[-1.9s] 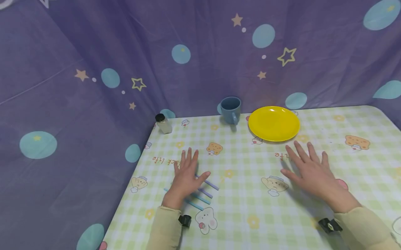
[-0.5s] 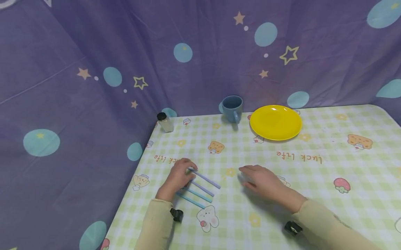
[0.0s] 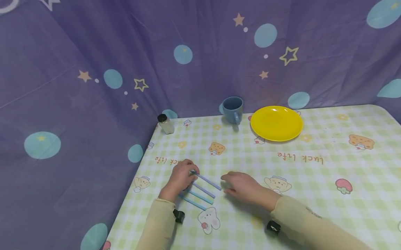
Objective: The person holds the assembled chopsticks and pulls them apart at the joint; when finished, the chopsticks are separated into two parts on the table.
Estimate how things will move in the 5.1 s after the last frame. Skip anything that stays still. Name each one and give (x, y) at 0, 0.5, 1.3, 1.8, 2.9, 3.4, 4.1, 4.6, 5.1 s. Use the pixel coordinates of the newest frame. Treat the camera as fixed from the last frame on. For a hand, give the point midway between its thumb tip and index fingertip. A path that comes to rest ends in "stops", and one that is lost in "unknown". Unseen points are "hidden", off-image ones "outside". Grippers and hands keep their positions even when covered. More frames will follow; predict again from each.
purple chopstick thick half: (213, 184) (212, 184) (213, 183) (220, 179) (249, 171) (260, 172) (269, 175) (271, 174) (271, 173)
purple chopstick tip half: (197, 174) (197, 174) (198, 174) (204, 175) (227, 173) (239, 173) (248, 174) stops
left hand: (193, 176) (195, 175) (195, 176) (198, 174) (219, 174) (233, 174) (252, 174) (254, 174) (255, 173)
right hand: (219, 185) (214, 188) (215, 187) (220, 179) (247, 173) (255, 174) (255, 175) (257, 173) (258, 175)

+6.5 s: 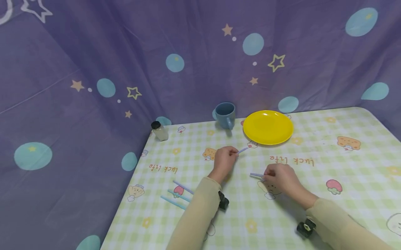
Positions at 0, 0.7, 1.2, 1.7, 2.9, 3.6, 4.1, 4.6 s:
purple chopstick thick half: (197, 195) (197, 195) (197, 195) (197, 195) (197, 195) (200, 197) (200, 193) (207, 190)
left hand: (234, 153) (237, 154) (237, 154) (229, 156) (192, 176) (182, 186) (183, 188) (185, 187)
right hand: (259, 178) (255, 181) (256, 180) (255, 179) (223, 190) (205, 201) (205, 200) (209, 192)

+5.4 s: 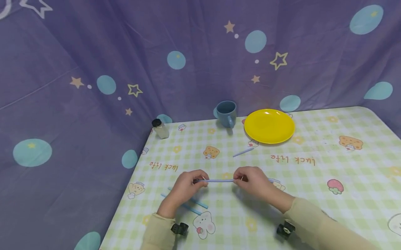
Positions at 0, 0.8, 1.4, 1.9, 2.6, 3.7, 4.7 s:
purple chopstick thick half: (231, 181) (252, 179) (260, 178) (262, 177) (262, 178) (261, 178) (265, 174)
purple chopstick tip half: (209, 181) (232, 180) (239, 178) (241, 177) (241, 176) (241, 177) (238, 175)
left hand: (204, 182) (233, 181) (244, 179) (246, 177) (246, 177) (246, 178) (241, 176)
right hand: (229, 181) (241, 181) (246, 178) (248, 177) (248, 177) (248, 179) (253, 177)

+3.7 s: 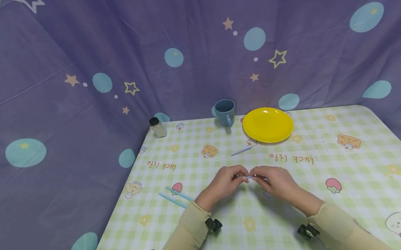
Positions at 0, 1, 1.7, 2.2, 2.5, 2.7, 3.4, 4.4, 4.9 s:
purple chopstick thick half: (260, 178) (264, 174) (272, 168) (268, 168) (266, 168) (267, 166) (259, 168) (258, 172) (258, 174)
purple chopstick tip half: (240, 176) (237, 174) (230, 167) (229, 159) (228, 157) (231, 154) (237, 153) (243, 153) (243, 152)
left hand: (244, 178) (240, 176) (229, 167) (226, 160) (226, 157) (226, 156) (231, 154) stops
right hand: (247, 178) (252, 176) (263, 168) (263, 168) (263, 170) (264, 167) (260, 169) (258, 175) (257, 176)

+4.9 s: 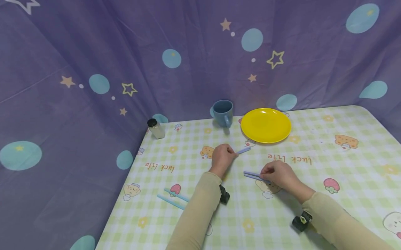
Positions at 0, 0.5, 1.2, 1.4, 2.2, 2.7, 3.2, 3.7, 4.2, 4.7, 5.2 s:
left hand: (231, 155) (231, 154) (231, 154) (231, 154) (219, 155) (208, 162) (192, 171) (180, 182) (172, 192) (173, 195) (173, 195)
right hand: (256, 177) (257, 178) (257, 178) (257, 178) (256, 177) (250, 170) (231, 176) (216, 194) (201, 204) (198, 208) (199, 209)

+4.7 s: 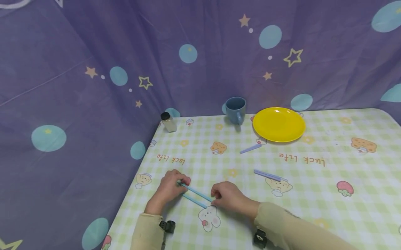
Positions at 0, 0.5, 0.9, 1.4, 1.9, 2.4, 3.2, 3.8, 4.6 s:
teal chopstick thick half: (205, 197) (205, 196) (207, 194) (216, 187) (230, 180) (250, 175) (266, 175) (269, 175) (273, 175)
teal chopstick tip half: (188, 187) (189, 187) (190, 187) (197, 185) (210, 180) (230, 175) (246, 173) (250, 173) (251, 173)
left hand: (183, 187) (183, 187) (184, 188) (188, 185) (201, 181) (221, 177) (243, 176) (253, 175) (253, 176)
right hand: (208, 201) (208, 202) (210, 198) (217, 189) (231, 181) (250, 176) (257, 177) (256, 176) (260, 176)

